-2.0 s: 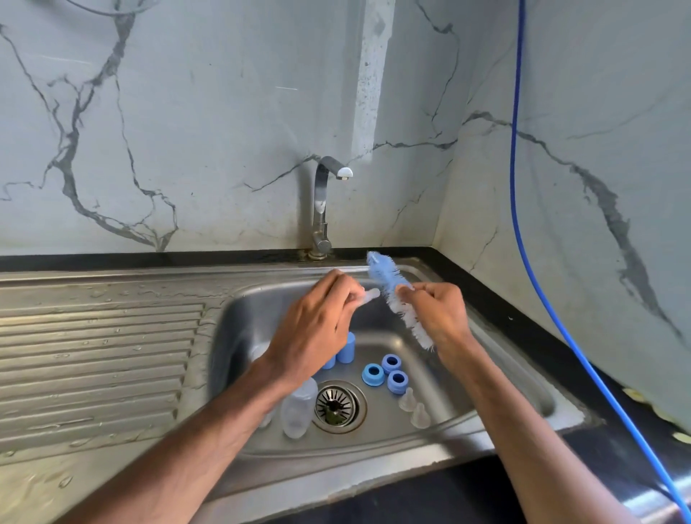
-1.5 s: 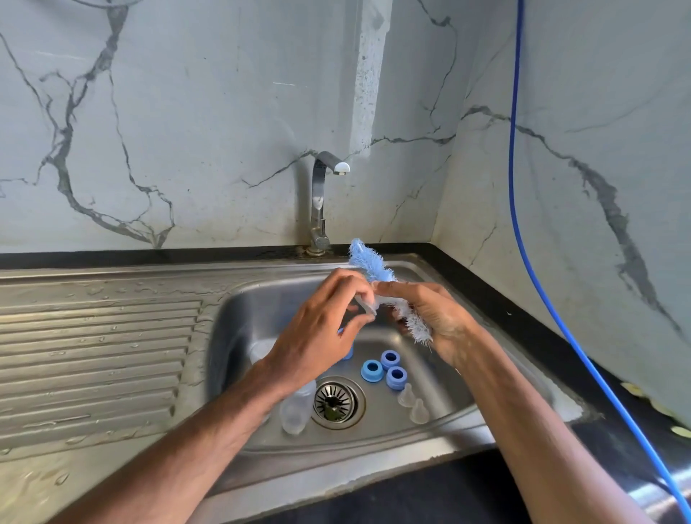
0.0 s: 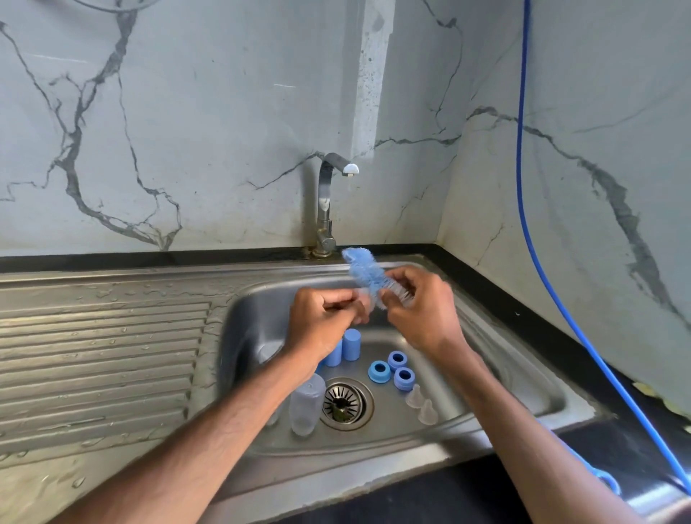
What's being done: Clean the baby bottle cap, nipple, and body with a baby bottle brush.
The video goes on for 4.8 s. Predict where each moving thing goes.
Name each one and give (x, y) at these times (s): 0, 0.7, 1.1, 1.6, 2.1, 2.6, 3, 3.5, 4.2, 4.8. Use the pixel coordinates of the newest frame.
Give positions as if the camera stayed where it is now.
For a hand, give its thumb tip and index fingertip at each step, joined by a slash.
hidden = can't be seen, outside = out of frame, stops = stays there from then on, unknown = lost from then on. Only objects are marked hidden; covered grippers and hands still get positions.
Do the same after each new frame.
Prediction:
blue and white bottle brush: (387, 285) (379, 293) (393, 281) (374, 282) (351, 290) (389, 277) (366, 286) (386, 290) (376, 298) (394, 303)
clear baby bottle nipple: (364, 300) (361, 300) (364, 293) (355, 294) (358, 291) (361, 287) (336, 294) (340, 304) (355, 308) (365, 318)
left hand: (366, 306)/(362, 294) (353, 300)/(361, 295) (354, 295)/(358, 295) (355, 300)/(355, 292) (343, 302)/(349, 294) (359, 296)/(363, 296) (339, 302)/(339, 298) (343, 307)/(338, 307) (352, 314)/(353, 310) (361, 322)/(363, 317)
right hand: (387, 291)/(386, 278) (384, 293)/(382, 287) (397, 281)/(395, 274) (379, 288)/(379, 277) (365, 299)/(365, 283) (398, 282)/(400, 272) (374, 289)/(375, 281) (389, 287)/(390, 284) (379, 296)/(381, 292) (400, 303)/(403, 299)

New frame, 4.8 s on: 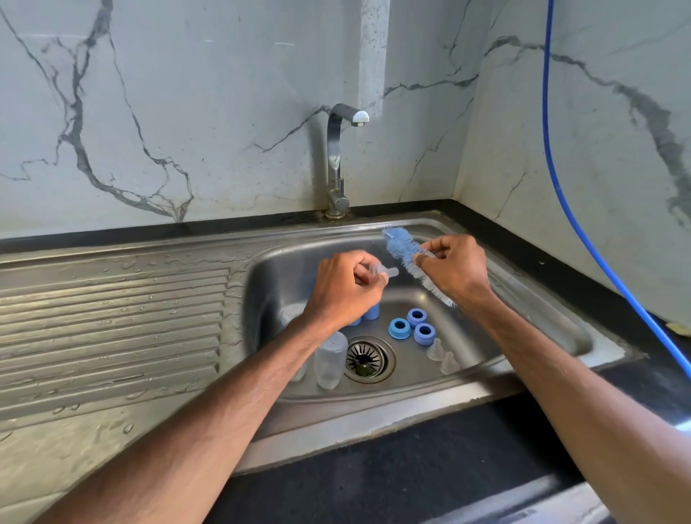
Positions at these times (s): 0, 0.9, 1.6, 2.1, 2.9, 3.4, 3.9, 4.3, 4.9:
blue and white bottle brush: (412, 257) (425, 248) (424, 247) (423, 245) (377, 264) (391, 273) (359, 251) (389, 245) (370, 247)
clear baby bottle nipple: (383, 272) (416, 342) (413, 350) stops
clear baby bottle nipple: (435, 350) (435, 350) (440, 348) (434, 326) (333, 254) (345, 254) (326, 242) (336, 224) (332, 229)
left hand: (380, 276)/(382, 271) (408, 344)/(414, 335) (432, 352)/(441, 334) (426, 322)/(426, 319) (332, 249)/(339, 264) (341, 255)/(346, 248) (323, 230)/(331, 250) (328, 230)/(337, 216) (324, 234)/(329, 215)
right hand: (418, 256)/(421, 252) (437, 252)/(432, 252) (434, 251)/(434, 253) (435, 251)/(434, 252) (388, 276)/(378, 261) (395, 272)/(373, 267) (393, 275)/(377, 258) (381, 240)/(368, 259) (358, 239)/(358, 260)

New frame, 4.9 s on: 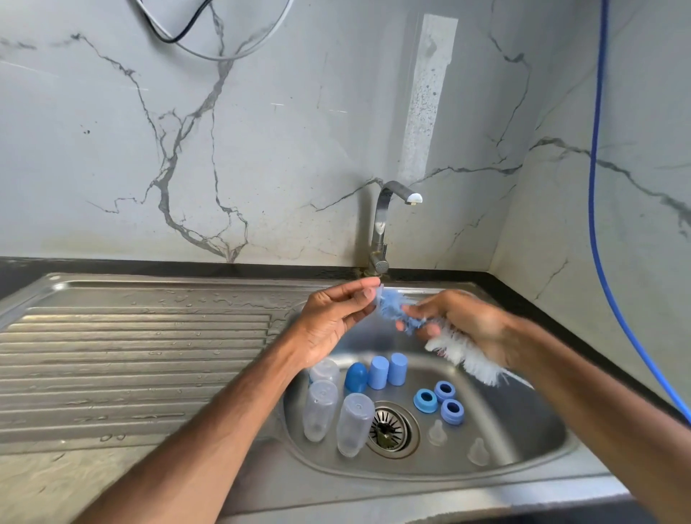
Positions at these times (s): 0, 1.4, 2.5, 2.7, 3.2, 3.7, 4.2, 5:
blue and white bottle brush: (415, 321) (445, 327) (427, 329) (428, 329) (438, 317) (418, 324) (441, 300) (427, 309)
clear baby bottle nipple: (378, 297) (382, 303) (407, 340) (411, 347) (420, 340) (390, 329) (413, 320) (413, 327)
left hand: (369, 300)/(376, 282) (378, 304)/(377, 296) (418, 361)/(410, 341) (421, 366)/(411, 340) (419, 345)/(409, 337) (392, 332)/(390, 329) (406, 328)/(411, 328) (409, 331)/(414, 330)
right hand: (403, 312)/(402, 333) (440, 317)/(419, 335) (400, 333)/(419, 314) (407, 332)/(423, 325) (422, 317)/(436, 337) (424, 324)/(425, 319) (449, 302)/(450, 298) (434, 310)/(437, 306)

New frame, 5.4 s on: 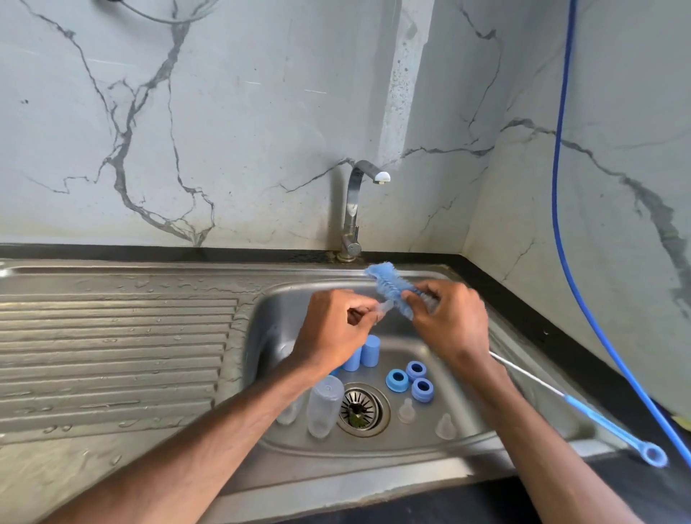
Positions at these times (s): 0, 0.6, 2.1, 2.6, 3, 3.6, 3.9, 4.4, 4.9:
blue and white bottle brush: (402, 293) (411, 305) (374, 298) (390, 294) (419, 291) (419, 293) (418, 295) (418, 298) (412, 300)
clear baby bottle nipple: (381, 309) (386, 304) hidden (357, 303) (377, 316) (431, 371) (429, 380) (427, 396) (424, 412)
clear baby bottle nipple: (446, 427) (446, 427) (446, 427) (446, 427) (446, 427) (446, 427) (446, 427) (446, 427) (445, 406)
left hand: (382, 313)/(381, 310) (374, 309)/(379, 311) (358, 303)/(368, 302) (357, 306)/(374, 305) (382, 303)/(389, 322) (431, 375)/(432, 379) (433, 409)/(430, 399) (437, 422)/(444, 392) (438, 399)/(449, 396)
right hand: (408, 290)/(414, 294) (418, 301)/(423, 314) (381, 304)/(387, 294) (396, 295)/(402, 289) (421, 287)/(426, 285) (424, 291)/(431, 293) (422, 291)/(429, 294) (420, 293)/(426, 291) (417, 297)/(424, 298)

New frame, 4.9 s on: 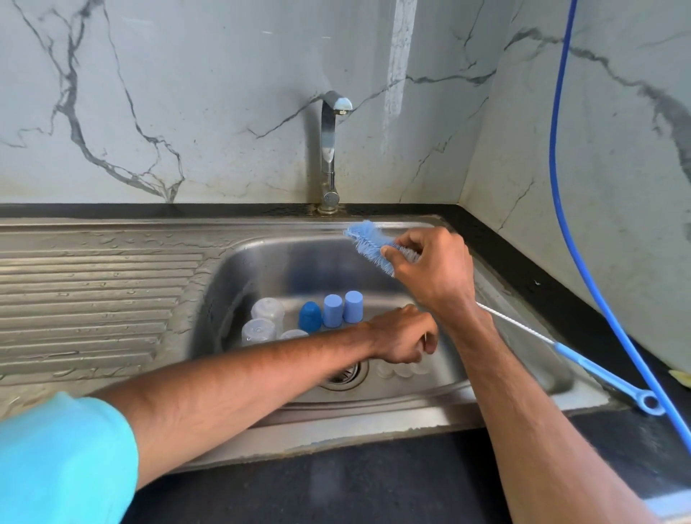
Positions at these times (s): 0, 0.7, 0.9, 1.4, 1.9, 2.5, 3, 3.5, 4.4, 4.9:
blue and white bottle brush: (382, 248) (348, 272) (348, 271) (338, 278) (355, 289) (331, 282) (364, 290) (342, 275) (348, 262) (366, 249)
clear baby bottle nipple: (422, 361) (301, 271) (298, 269) (300, 269) (319, 266) (307, 274) (328, 260) (314, 263) (308, 259) (326, 256)
left hand: (413, 354)/(425, 350) (292, 261)/(298, 272) (287, 257)/(297, 273) (298, 250)/(300, 278) (309, 275)/(319, 256) (310, 252)/(302, 294) (322, 267)/(331, 246) (313, 241)/(311, 283) (304, 238)/(304, 271) (316, 250)/(332, 259)
right hand: (387, 245)/(396, 246) (349, 278)/(358, 266) (352, 278)/(359, 265) (343, 286)/(338, 269) (352, 287)/(337, 291) (332, 294)/(331, 280) (346, 278)/(344, 305) (339, 284)/(357, 288) (342, 269)/(350, 269) (357, 252)/(373, 261)

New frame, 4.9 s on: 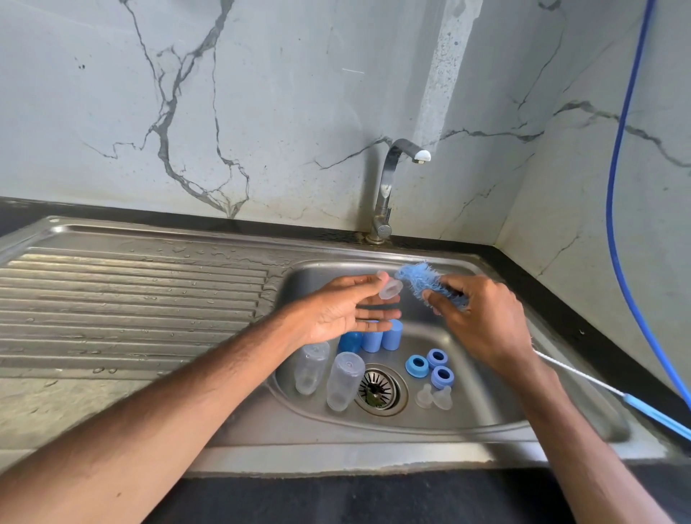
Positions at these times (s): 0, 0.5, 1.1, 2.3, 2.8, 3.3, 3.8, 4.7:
blue and white bottle brush: (436, 286) (438, 287) (440, 282) (407, 281) (436, 266) (407, 285) (436, 266) (416, 280)
clear baby bottle nipple: (391, 287) (386, 286) (391, 288) (385, 285) (405, 283) (399, 282) (394, 281) hidden
left hand: (389, 282)/(396, 290) (389, 301)/(400, 286) (396, 298)/(400, 291) (393, 292)/(398, 277) (399, 286)/(407, 284) (383, 286)/(393, 282) (391, 284)/(406, 290) (389, 277)/(397, 281)
right hand: (429, 289)/(441, 298) (428, 287)/(446, 296) (444, 285)/(446, 271) (411, 288)/(415, 282) (441, 271)/(446, 264) (410, 294)/(415, 288) (440, 269)/(448, 265) (419, 284)/(426, 279)

